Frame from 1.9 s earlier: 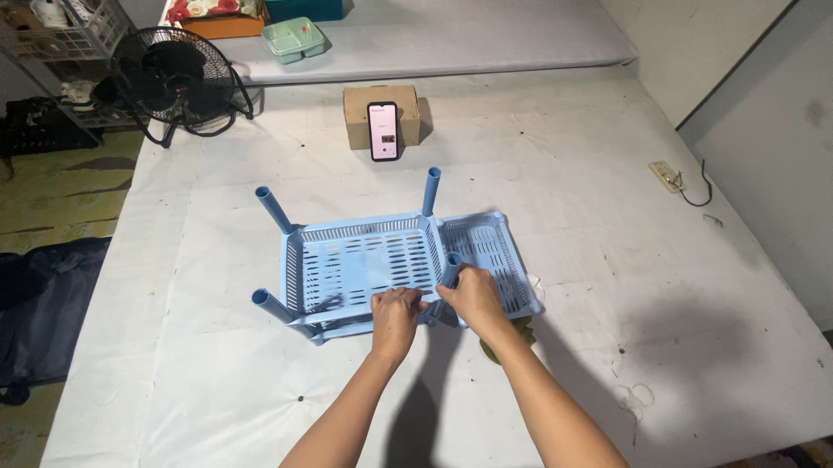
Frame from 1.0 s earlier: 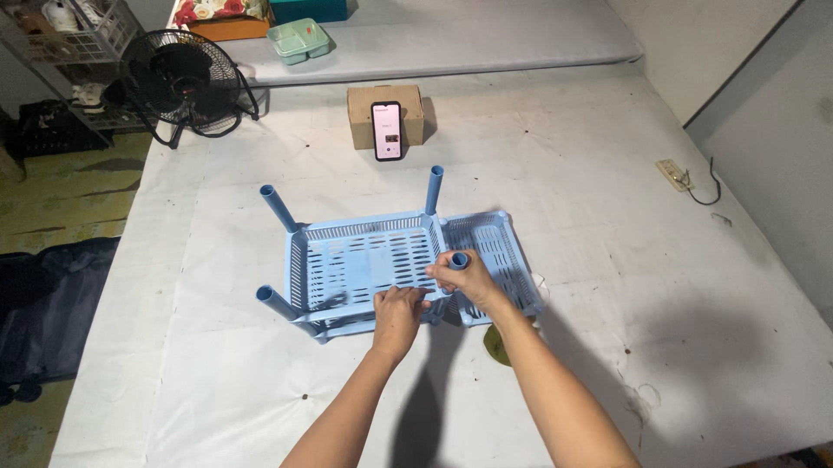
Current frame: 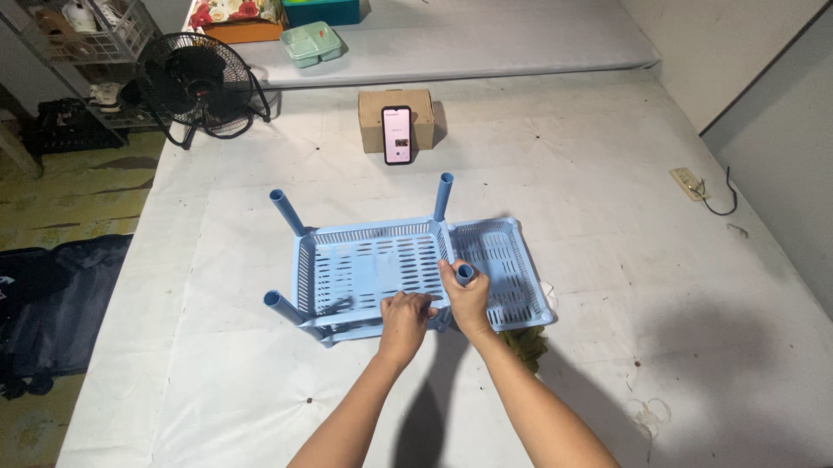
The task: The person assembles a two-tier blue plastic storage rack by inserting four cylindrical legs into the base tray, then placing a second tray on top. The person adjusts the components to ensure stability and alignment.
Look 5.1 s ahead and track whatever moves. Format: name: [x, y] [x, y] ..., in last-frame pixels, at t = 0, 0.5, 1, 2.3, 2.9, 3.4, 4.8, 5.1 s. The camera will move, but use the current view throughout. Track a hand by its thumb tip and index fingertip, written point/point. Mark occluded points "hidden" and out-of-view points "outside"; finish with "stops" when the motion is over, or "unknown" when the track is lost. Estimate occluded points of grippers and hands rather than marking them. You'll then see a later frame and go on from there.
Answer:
light blue slotted plastic tray: [498, 274] [498, 274] [498, 274] [510, 264] [530, 213] [470, 177] [341, 238] [337, 236]
blue plastic rack base with upright posts: [376, 277] [375, 275] [376, 276] [369, 295] stops
left hand: [434, 307]/[434, 300] [431, 307]/[433, 298] [430, 311]/[433, 300] [410, 291]/[417, 286] [404, 291]/[411, 284] [379, 288]/[385, 275] [255, 244]/[255, 219] [256, 251]/[249, 221]
right hand: [442, 261]/[455, 286] [444, 289]/[448, 283] [489, 316]/[488, 308] [514, 305]/[513, 306] [547, 263]/[557, 260] [545, 231]/[550, 221] [472, 223]/[457, 198] [470, 235]/[453, 199]

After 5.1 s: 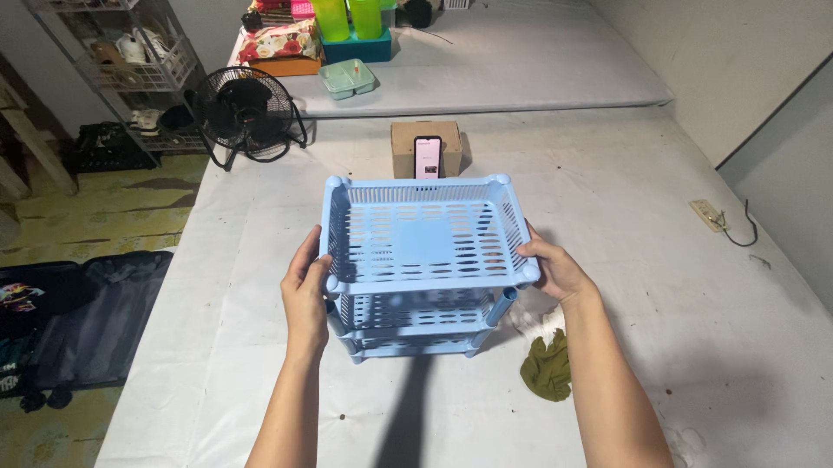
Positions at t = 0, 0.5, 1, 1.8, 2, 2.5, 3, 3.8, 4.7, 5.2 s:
blue cylindrical plastic leg: [500, 307] [500, 307] [500, 307] [500, 307] [500, 307] [500, 307] [500, 307] [500, 307] [511, 305] [522, 314]
left hand: [326, 257]/[317, 231] [321, 263]/[316, 235] [319, 266]/[315, 236] [319, 267]/[317, 237] [320, 267]/[317, 238] [319, 267]/[315, 238] [304, 267]/[304, 249] [468, 335]/[482, 324] [515, 306]/[505, 300] [506, 309]/[504, 306]
right hand: [522, 249]/[500, 218] [513, 220]/[499, 205] [509, 222]/[493, 209] [507, 227]/[497, 200] [504, 226]/[491, 204] [502, 225]/[489, 206] [522, 232]/[509, 221] [546, 266]/[526, 267] [530, 270]/[524, 277] [532, 233]/[532, 208]

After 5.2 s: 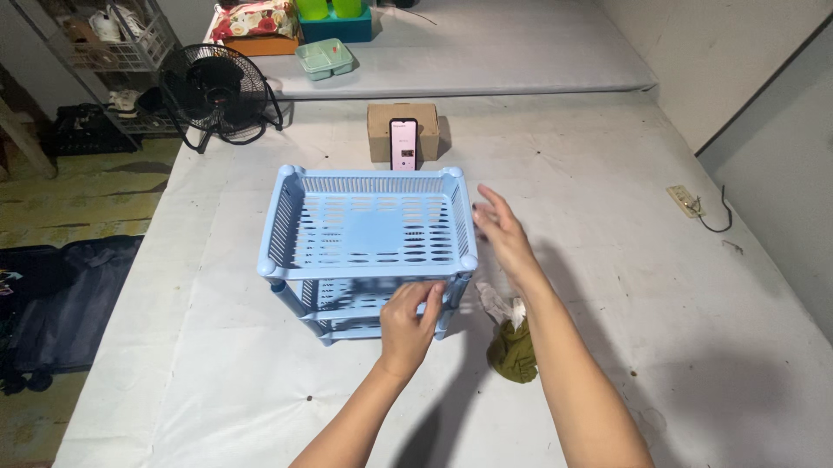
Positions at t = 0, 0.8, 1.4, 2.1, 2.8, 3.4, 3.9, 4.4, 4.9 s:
light blue slotted plastic tray: [371, 225] [371, 228] [371, 226] [369, 220] [390, 221] [404, 227] [407, 228] [404, 227] [385, 223]
left hand: [440, 285]/[440, 283] [437, 280]/[435, 268] [409, 276]/[410, 253] [262, 257]/[263, 243] [288, 226]/[282, 210] [307, 214]/[304, 200] [308, 213]/[306, 199] [307, 215]/[306, 201] [302, 246]/[297, 230]
right hand: [476, 211]/[480, 187] [460, 217]/[465, 180] [455, 214]/[463, 186] [399, 253]/[395, 240] [326, 197]/[309, 171] [320, 197]/[312, 182] [322, 198]/[315, 186] [320, 202]/[310, 187] [314, 211]/[301, 181]

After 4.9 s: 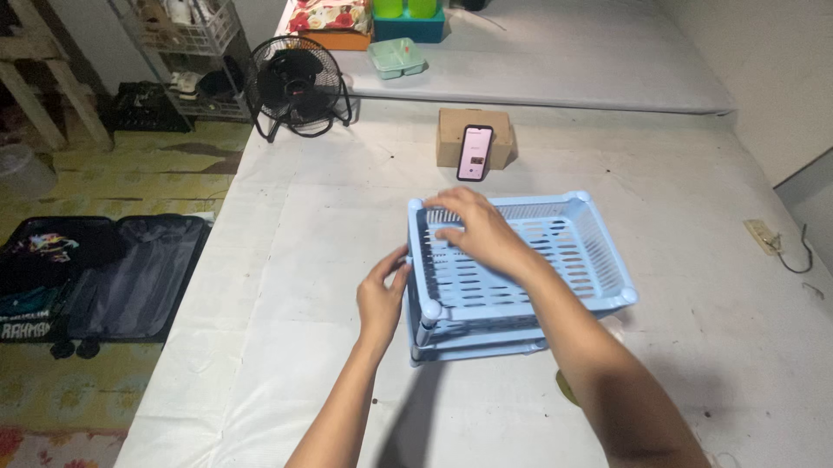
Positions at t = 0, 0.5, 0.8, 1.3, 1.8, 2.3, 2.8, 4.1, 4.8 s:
light blue slotted plastic tray: [513, 257] [515, 261] [513, 261] [515, 261] [517, 262] [499, 262] [494, 259] [489, 262] [486, 266]
blue cylindrical plastic leg: [603, 333] [603, 333] [603, 333] [603, 333] [603, 333] [593, 332] [591, 329] [588, 325] [581, 327]
left hand: [410, 267]/[404, 249] [417, 306]/[418, 297] [411, 320]/[419, 303] [437, 330]/[432, 312] [420, 329]/[422, 303] [415, 252]/[401, 217] [440, 258]/[412, 224] [402, 200]/[392, 190] [401, 199]/[414, 212]
right hand: [438, 237]/[428, 205] [448, 312]/[440, 298] [449, 324]/[443, 306] [444, 326]/[437, 298] [448, 330]/[441, 308] [564, 249]/[587, 210] [565, 257]/[586, 219] [582, 202]/[570, 197] [567, 199]/[542, 223]

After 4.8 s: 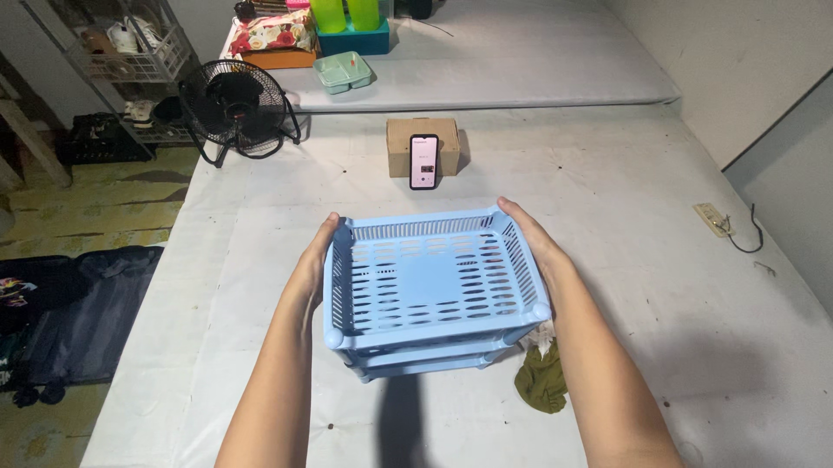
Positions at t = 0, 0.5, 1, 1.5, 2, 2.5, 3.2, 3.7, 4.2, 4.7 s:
left hand: [332, 217]/[354, 228] [335, 218]/[350, 227] [329, 218]/[349, 229] [344, 241]/[327, 223] [515, 327]/[511, 311] [522, 330]/[517, 317] [521, 335]/[513, 322] [505, 332]/[508, 307] [344, 314]/[331, 291] [334, 325]/[361, 327]
right hand: [503, 201]/[484, 227] [503, 204]/[487, 222] [503, 203]/[485, 223] [534, 243]/[516, 233] [545, 290]/[519, 284] [540, 299]/[510, 294] [536, 305]/[508, 298] [537, 298]/[531, 273] [459, 316]/[470, 280] [376, 352]/[376, 331]

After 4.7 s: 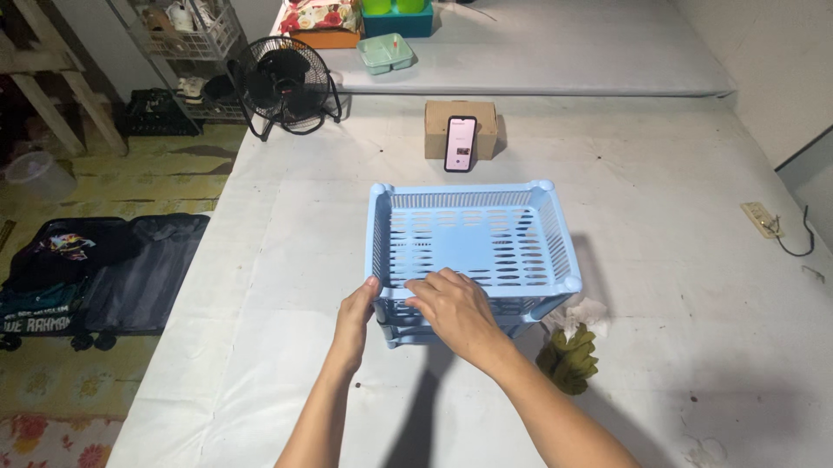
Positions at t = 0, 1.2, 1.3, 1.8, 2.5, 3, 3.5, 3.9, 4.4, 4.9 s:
light blue slotted plastic tray: [469, 243] [463, 242] [465, 242] [461, 245] [462, 243] [436, 227] stops
blue plastic rack base with upright posts: [453, 307] [452, 304] [455, 305] [455, 305] [454, 305] [434, 294] [440, 296] stops
blue cylindrical plastic leg: [547, 307] [547, 303] [547, 303] [544, 305] [542, 310] [489, 327] hidden hidden hidden hidden
left hand: [369, 282]/[392, 288] [358, 230]/[363, 221] [365, 225]/[367, 214] [372, 225]/[378, 215] [374, 222]/[368, 210] [483, 283]/[476, 257] [478, 307]/[481, 290] [510, 297]/[508, 278] [510, 295]/[507, 280] [513, 293]/[503, 269]
right hand: [408, 305]/[409, 286] [560, 175]/[551, 176] [556, 172]/[535, 185] [543, 179]/[526, 196] [548, 188]/[537, 199] [551, 204]/[530, 209] [549, 236]/[525, 236] [540, 235]/[511, 237] [538, 242]/[524, 248] [537, 243]/[521, 248]

